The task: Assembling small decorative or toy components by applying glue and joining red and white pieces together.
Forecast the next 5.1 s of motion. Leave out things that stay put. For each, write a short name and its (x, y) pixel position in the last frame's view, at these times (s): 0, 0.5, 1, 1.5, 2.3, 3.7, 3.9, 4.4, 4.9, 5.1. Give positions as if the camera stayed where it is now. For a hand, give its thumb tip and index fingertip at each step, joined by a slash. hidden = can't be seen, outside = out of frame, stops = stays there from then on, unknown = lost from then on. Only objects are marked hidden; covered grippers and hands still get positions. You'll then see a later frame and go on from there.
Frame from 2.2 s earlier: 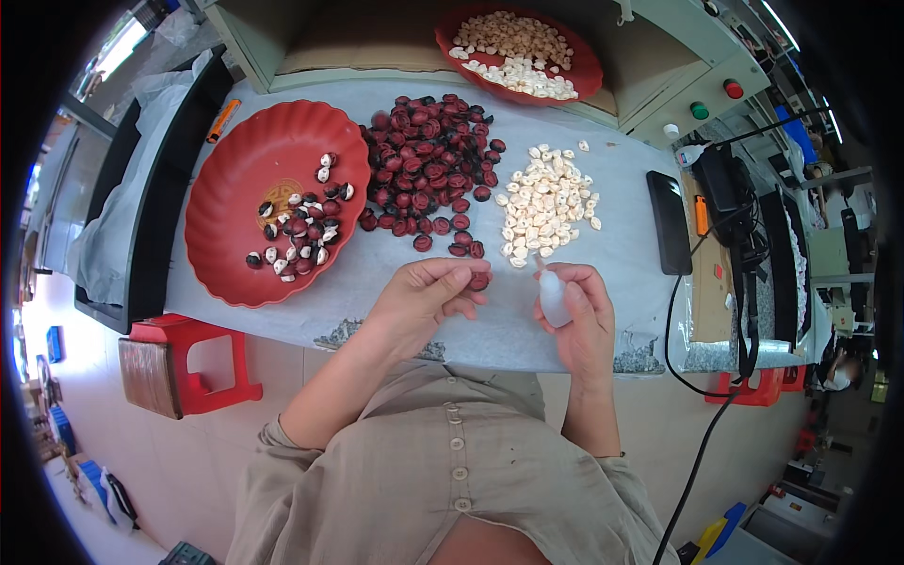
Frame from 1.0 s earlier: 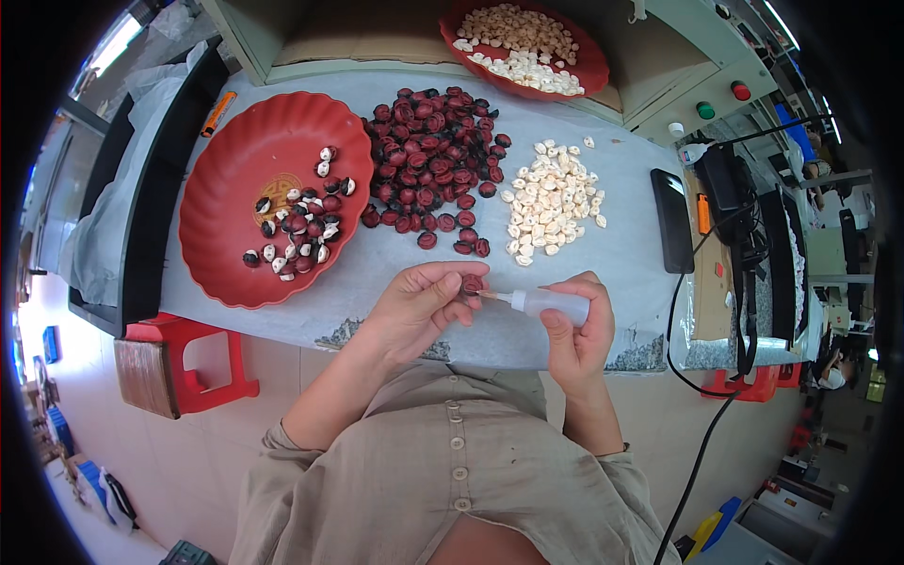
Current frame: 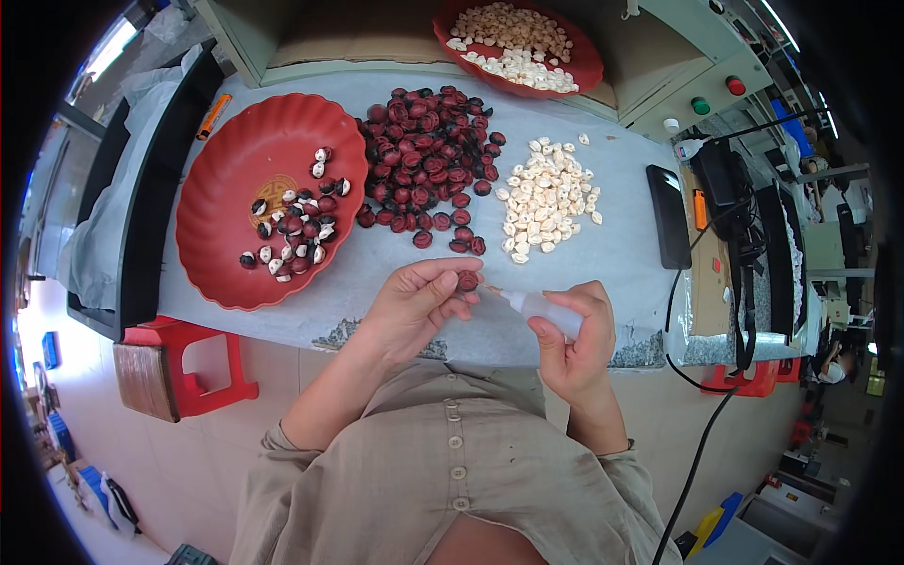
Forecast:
small translucent glue bottle: (547, 312) (556, 299) (550, 298) (598, 261) (547, 287) (534, 290) (528, 296) (524, 302) (525, 291) (526, 288)
small white piece: (520, 257) (520, 257) (520, 257) (520, 257) (518, 267) (476, 283) (475, 285) (475, 286) (482, 275) (483, 274)
right hand: (529, 317)/(556, 292) (550, 301)/(563, 283) (543, 296)/(557, 277) (588, 267)/(592, 250) (527, 276)/(533, 271) (487, 287)/(489, 276) (486, 292)/(489, 276) (491, 294)/(489, 273) (496, 281)/(497, 264) (498, 279)/(497, 263)

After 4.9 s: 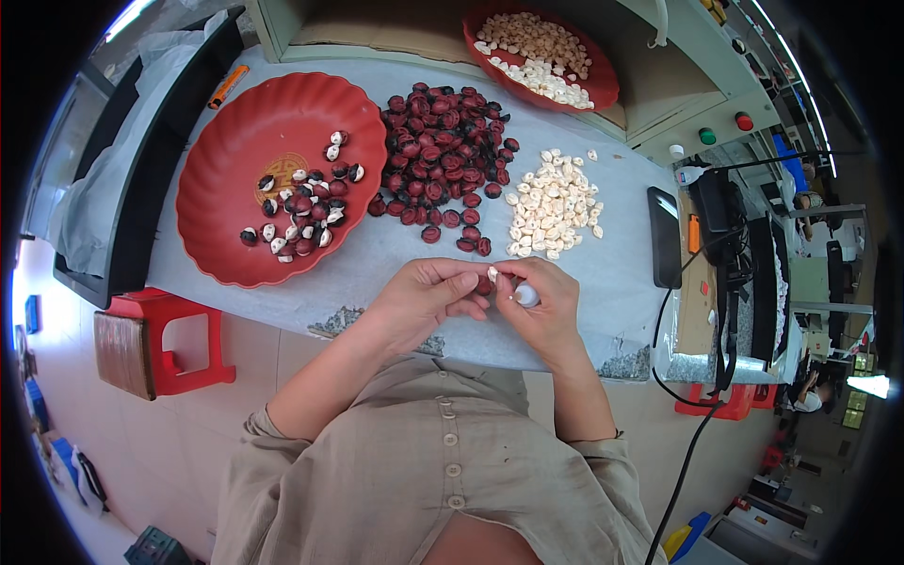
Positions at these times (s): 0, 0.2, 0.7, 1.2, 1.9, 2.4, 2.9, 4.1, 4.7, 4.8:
small translucent glue bottle: (527, 295) (527, 292) (537, 301) (523, 311) (583, 293) (576, 299) (574, 300) (568, 282) (569, 297) (567, 298)
dark red round piece: (483, 284) (482, 284) (482, 284) (480, 288) (473, 280) (468, 292) (466, 298) hidden hidden hidden
small white piece: (492, 274) (491, 274) (493, 284) (486, 289) (476, 286) (479, 294) hidden hidden hidden hidden
dark red round piece: (466, 244) (466, 244) (466, 244) (466, 244) (466, 244) (466, 244) (466, 244) (468, 268) (475, 276) (474, 276)
left hand: (472, 274)/(495, 269) (471, 274)/(493, 269) (473, 274)/(492, 268) (474, 275)/(491, 279) (465, 263)/(484, 268) (469, 289)/(479, 283) (468, 292)/(476, 286) (466, 271)/(471, 255) (456, 270)/(480, 258) (456, 269)/(480, 258)
right hand: (499, 282)/(502, 266) (500, 281)/(502, 265) (504, 291)/(502, 275) (495, 306)/(498, 284) (536, 285)/(539, 269) (539, 287)/(541, 281) (538, 287)/(540, 282) (558, 286)/(560, 263) (568, 300)/(574, 279) (567, 301)/(572, 281)

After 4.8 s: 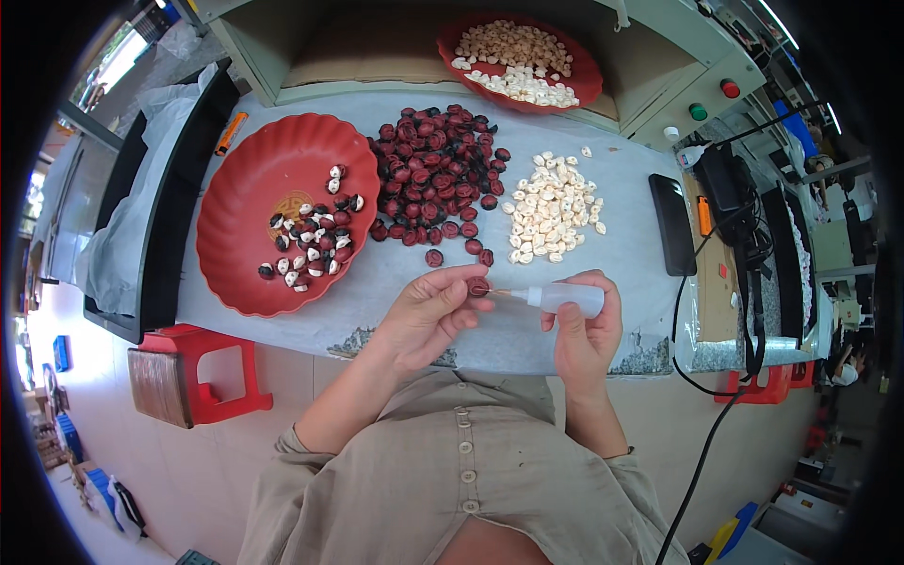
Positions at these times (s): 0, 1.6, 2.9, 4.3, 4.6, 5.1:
small translucent glue bottle: (568, 298) (550, 322) (557, 304) (610, 262) (587, 268) (597, 261)
left hand: (459, 282)/(482, 269) (460, 284)/(485, 274) (464, 287)/(488, 281) stops
right hand: (566, 302)/(572, 281) (528, 328)/(557, 303) (546, 307)/(562, 288) (588, 261)/(592, 254) (561, 263)/(568, 253) (566, 260)/(564, 250)

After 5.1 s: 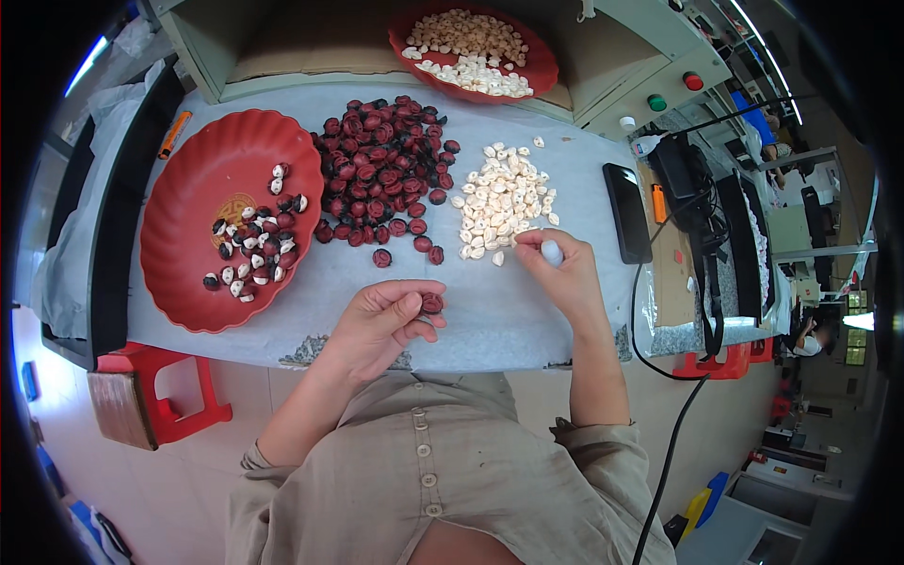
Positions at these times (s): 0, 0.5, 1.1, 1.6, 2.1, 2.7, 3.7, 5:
small translucent glue bottle: (551, 253) (515, 270) (516, 271) (495, 293) (490, 299) (531, 276) (537, 279) (506, 298)
small white piece: (499, 258) (480, 269) (479, 266) (445, 293) (444, 300) hidden hidden hidden
dark red round piece: (381, 257) (381, 257) (381, 257) (381, 257) (381, 257) (381, 257) (381, 257) (413, 289)
right hand: (518, 253)/(516, 242) (489, 274)/(497, 265) (488, 275)/(488, 262) (455, 303)/(454, 285) (455, 308)/(453, 291) (518, 283)/(526, 256) (534, 278)/(529, 257) (492, 308)/(509, 279)

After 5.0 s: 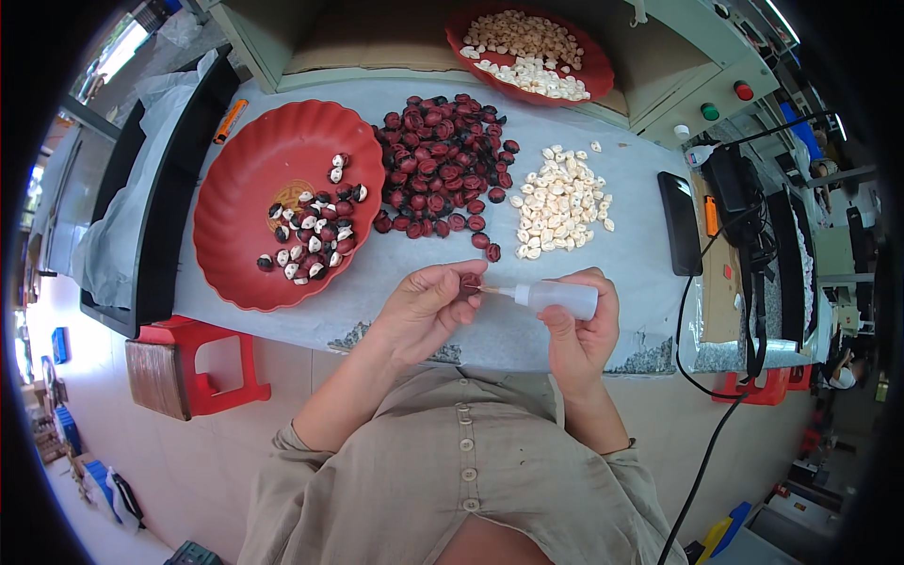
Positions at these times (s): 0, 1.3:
small translucent glue bottle: (559, 299) (548, 315)
right hand: (546, 308)/(564, 281) (519, 325)/(556, 295)

